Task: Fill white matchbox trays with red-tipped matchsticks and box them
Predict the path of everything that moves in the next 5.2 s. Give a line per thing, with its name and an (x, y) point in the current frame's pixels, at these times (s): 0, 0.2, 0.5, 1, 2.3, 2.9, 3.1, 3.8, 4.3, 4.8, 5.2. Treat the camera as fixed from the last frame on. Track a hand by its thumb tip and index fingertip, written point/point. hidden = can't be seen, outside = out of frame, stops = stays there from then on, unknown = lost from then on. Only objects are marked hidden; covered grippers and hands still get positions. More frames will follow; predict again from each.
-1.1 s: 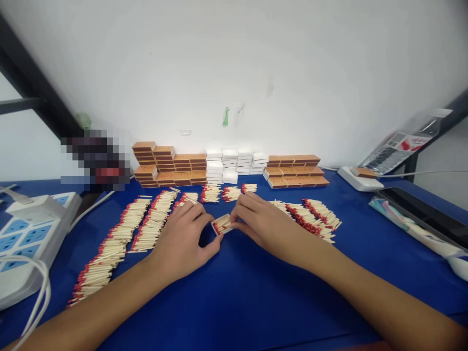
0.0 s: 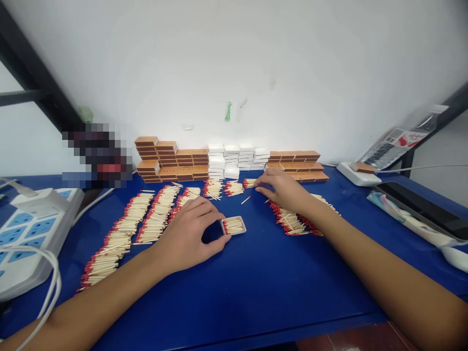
white matchbox tray with matches: (233, 226) (233, 227) (233, 226) (233, 227) (229, 219) (231, 222) (230, 222) (225, 215) (224, 214) (227, 219) (227, 221)
left hand: (229, 233)/(227, 222) (229, 234)/(227, 223) (229, 234)/(228, 224) (229, 234)/(228, 223) (224, 225)/(222, 216) (226, 230)/(224, 219) (226, 229)/(224, 219) (222, 222)/(217, 212) (222, 222)/(217, 213) (221, 224)/(221, 214) (223, 227)/(222, 218)
right hand: (258, 187)/(256, 189) (256, 187)/(253, 187) (256, 187)/(252, 187) (255, 189)/(256, 191) (254, 191)/(252, 192) (256, 189)/(253, 188) (254, 189)/(254, 191) (247, 192)/(248, 195) (231, 208)/(230, 212) (247, 196)/(248, 199) (239, 209)/(240, 207)

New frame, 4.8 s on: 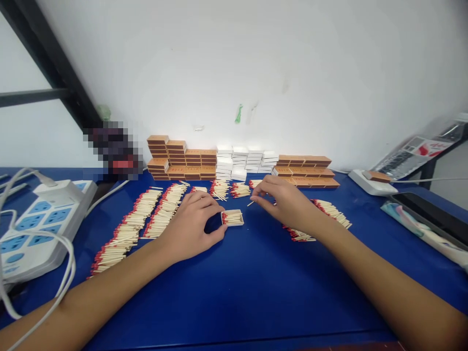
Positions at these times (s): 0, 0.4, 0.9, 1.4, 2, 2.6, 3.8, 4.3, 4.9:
red-tipped matchstick: (251, 203) (248, 204) (236, 219) hidden hidden hidden hidden hidden hidden
right hand: (254, 197)/(255, 200) (245, 210)/(247, 208) (240, 223)/(242, 221) (238, 221)/(242, 224) (240, 218)/(243, 222) (255, 202)/(252, 206) (237, 213)/(239, 218) (241, 211)/(243, 213) (238, 211)/(243, 216)

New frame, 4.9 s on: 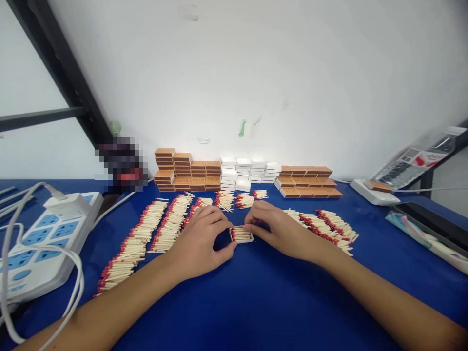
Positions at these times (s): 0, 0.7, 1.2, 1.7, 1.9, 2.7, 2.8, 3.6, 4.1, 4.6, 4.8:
white matchbox tray with matches: (241, 234) (241, 237) (238, 234) (231, 227) (228, 226) (233, 224) (233, 224) hidden hidden hidden hidden
brown matchbox sleeve: hidden hidden (214, 168) (254, 183) (252, 224) (252, 222) (251, 222) (234, 248) (313, 175) (346, 174) (303, 180)
left hand: (235, 241)/(235, 232) (236, 244)/(234, 234) (234, 243)/(231, 235) (224, 234)/(222, 230) (223, 232)/(219, 227) (230, 234)/(228, 220) (230, 234)/(229, 220) (239, 278)/(233, 229) (228, 228)/(231, 223) (228, 230)/(231, 227) (228, 230)/(231, 227)
right hand: (245, 223)/(249, 229) (212, 185)/(214, 181) (212, 169)/(214, 164) (239, 185)/(244, 186) (254, 230)/(259, 226) (251, 233)/(252, 219) (250, 234)/(252, 220) (240, 256)/(224, 235) (307, 178)/(308, 170) (333, 174)/(338, 172) (302, 182)/(301, 175)

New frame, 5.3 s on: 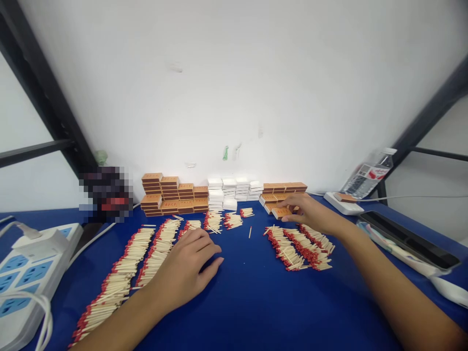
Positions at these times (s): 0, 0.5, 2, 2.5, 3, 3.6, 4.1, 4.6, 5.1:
white matchbox tray: hidden hidden hidden hidden hidden (240, 200) (217, 266) (218, 263) (219, 263)

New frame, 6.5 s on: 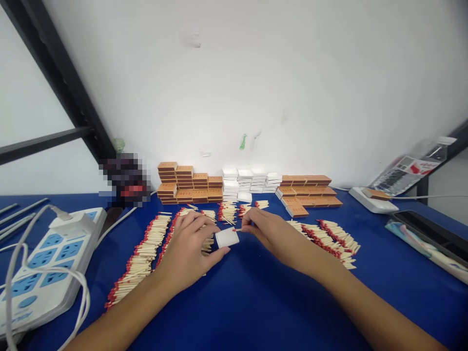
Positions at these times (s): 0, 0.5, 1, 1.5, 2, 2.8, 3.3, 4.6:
white matchbox tray: (227, 238) (229, 241) (232, 248) (234, 251) (233, 250) (230, 246) (228, 248) (234, 250)
red-tipped matchstick: (238, 230) (231, 239) hidden hidden hidden hidden hidden hidden
left hand: (227, 247)/(222, 234) (229, 252)/(225, 236) (232, 256)/(229, 244) (233, 261)/(230, 249) (233, 260)/(229, 247) (230, 255)/(227, 241) (232, 257)/(228, 243) (234, 261)/(231, 247)
right hand: (245, 225)/(247, 233) (238, 234)/(238, 240) (258, 211)/(257, 215) (266, 210)/(263, 210) (266, 210)/(270, 213) (251, 219)/(255, 224) (233, 247)/(233, 252) (265, 207)/(264, 209)

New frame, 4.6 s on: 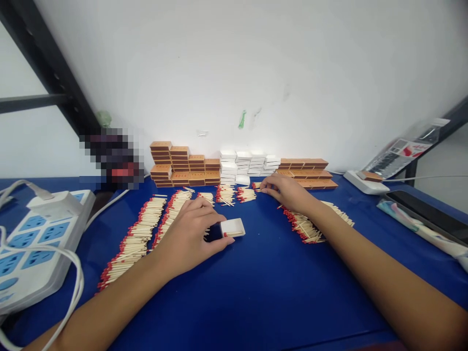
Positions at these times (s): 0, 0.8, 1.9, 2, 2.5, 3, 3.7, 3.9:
small bunch of red-tipped matchsticks: hidden hidden hidden hidden hidden (246, 202) (231, 221) (229, 227)
right hand: (263, 188)/(262, 192) (248, 201)/(249, 205) (251, 200)/(253, 204) (252, 200)/(254, 204) (253, 200)/(256, 204) (250, 202)/(252, 205) (237, 216)/(239, 220) (234, 223)/(234, 226)

